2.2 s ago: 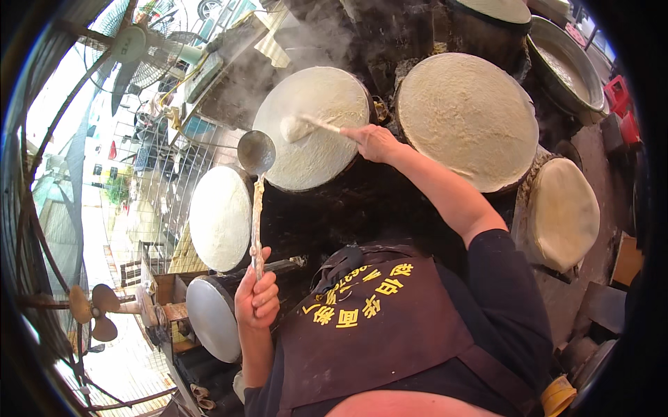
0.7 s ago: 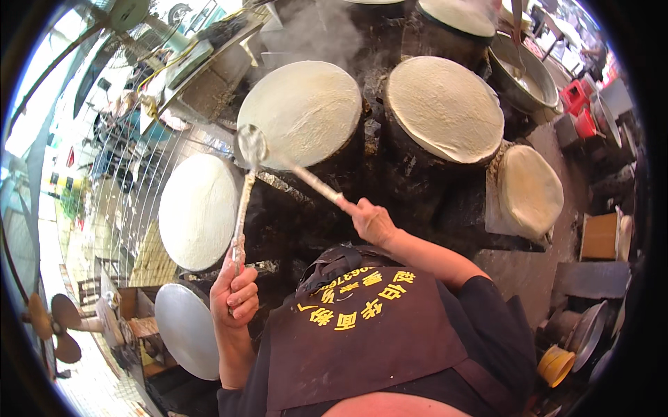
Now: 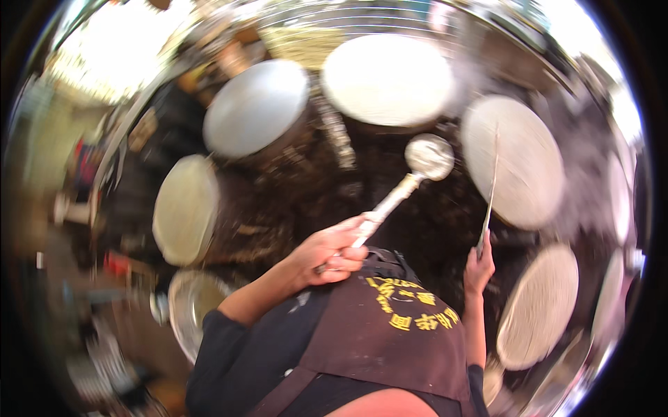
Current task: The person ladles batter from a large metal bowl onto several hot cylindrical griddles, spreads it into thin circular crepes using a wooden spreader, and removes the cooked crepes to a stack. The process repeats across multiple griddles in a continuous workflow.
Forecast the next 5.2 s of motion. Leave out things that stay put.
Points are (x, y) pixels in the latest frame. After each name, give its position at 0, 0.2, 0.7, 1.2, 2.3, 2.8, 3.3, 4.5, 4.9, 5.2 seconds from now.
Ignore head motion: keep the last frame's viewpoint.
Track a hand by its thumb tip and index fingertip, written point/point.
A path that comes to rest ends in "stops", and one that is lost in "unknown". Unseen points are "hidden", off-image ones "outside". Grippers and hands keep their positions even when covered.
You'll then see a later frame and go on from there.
long-handled metal ladle: (395, 197) (364, 219) (230, 272) (183, 312) (183, 343) (186, 327) (209, 333) (221, 329) (219, 348) (224, 354)
long flat spreader stick: (491, 193) (462, 172) (253, 231) (194, 366) (204, 383) (192, 356) (205, 334) (213, 346) (217, 358) (224, 363)
thin round crepe: (186, 208) (186, 208) (186, 208) (186, 208) (183, 217) (296, 312) (449, 402) outside outside outside
left hand: (360, 235)/(374, 216) (341, 258)/(354, 236) (236, 321)/(240, 294) (195, 352)/(199, 338) (198, 374)/(208, 380) (186, 348)/(193, 359) (204, 334)/(203, 342) (208, 332)/(210, 343) (208, 353)/(213, 365) (216, 357)/(220, 368)
right hand: (474, 249)/(487, 230) (455, 236)/(465, 213) (305, 271)/(285, 256) (201, 322)/(190, 319) (207, 227)/(205, 229) (318, 319)/(321, 321) (457, 401)/(457, 404) (470, 391)/(482, 392) (501, 309)/(512, 300) (529, 285)/(526, 279)

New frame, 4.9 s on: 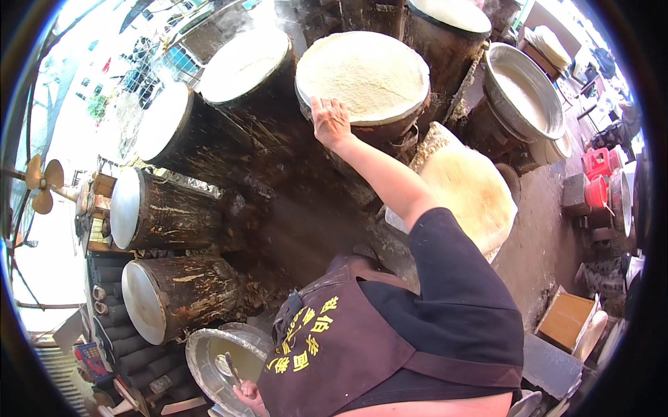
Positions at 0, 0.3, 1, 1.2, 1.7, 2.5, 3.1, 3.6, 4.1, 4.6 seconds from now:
long-handled metal ladle: (231, 372) (238, 374) (231, 359) (225, 354) hidden hidden (245, 384) (260, 387) (289, 369) (276, 374)
long flat spreader stick: (239, 383) (247, 383) (234, 363) (228, 359) hidden hidden outside (226, 367) (233, 345) (238, 339)
thin round crepe: (362, 76) (364, 73) (474, 58) (480, 151) (458, 198) (456, 201) (456, 201) hidden hidden hidden
left hand: (231, 385)/(239, 391) (237, 383)/(246, 389) (224, 360)/(233, 368) (220, 357)/(229, 366) (214, 347)/(223, 356) unknown
right hand: (319, 114)/(317, 101) (323, 82)/(319, 84) (522, 80)/(528, 73) (522, 202)/(528, 195) (472, 248)/(481, 243) unknown

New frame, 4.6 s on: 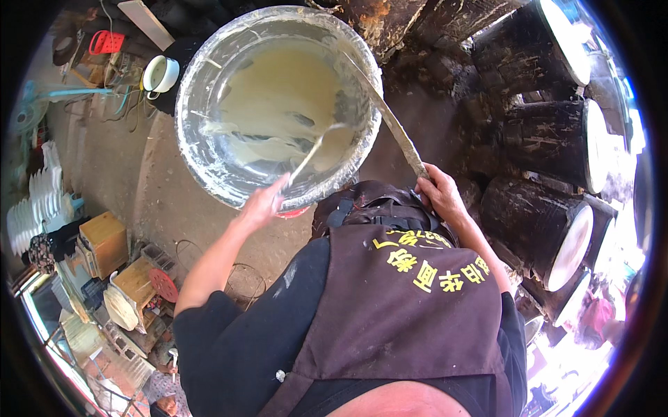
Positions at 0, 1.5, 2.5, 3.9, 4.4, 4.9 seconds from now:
long-handled metal ladle: (307, 160) (328, 136) outside hidden hidden hidden
long flat spreader stick: (388, 117) (399, 86) outside outside outside outside
left hand: (279, 198)/(284, 173) (341, 204)/(331, 177) outside outside outside unknown
right hand: (420, 181)/(416, 165) (455, 139)/(441, 111) (551, 49)/(555, 34) (511, 0)/outside outside outside

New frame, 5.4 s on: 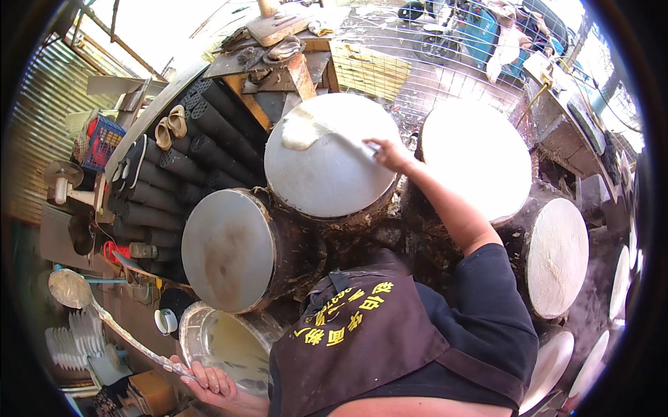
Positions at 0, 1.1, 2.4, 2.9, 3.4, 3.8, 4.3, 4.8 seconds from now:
long-handled metal ladle: (115, 325) (140, 358) (156, 373) (169, 361) (146, 354) (149, 344) stops
long flat spreader stick: (339, 134) (303, 148) (344, 164) (367, 173) (293, 204) (362, 196) (376, 192) (379, 162)
left hand: (183, 377)/(174, 352) (195, 395)/(186, 373) (205, 406)/(196, 385) (205, 396)/(200, 374) (178, 388)/(174, 368) (174, 377)/(173, 358) (178, 382)/(176, 363) (182, 386)/(181, 364)
right hand: (378, 157)/(364, 143) (357, 162)/(336, 154) (397, 138)/(392, 141) (442, 148)/(429, 151) (321, 247)/(319, 229) (390, 248)/(389, 228) (400, 220)/(396, 206) (400, 181)/(393, 168)

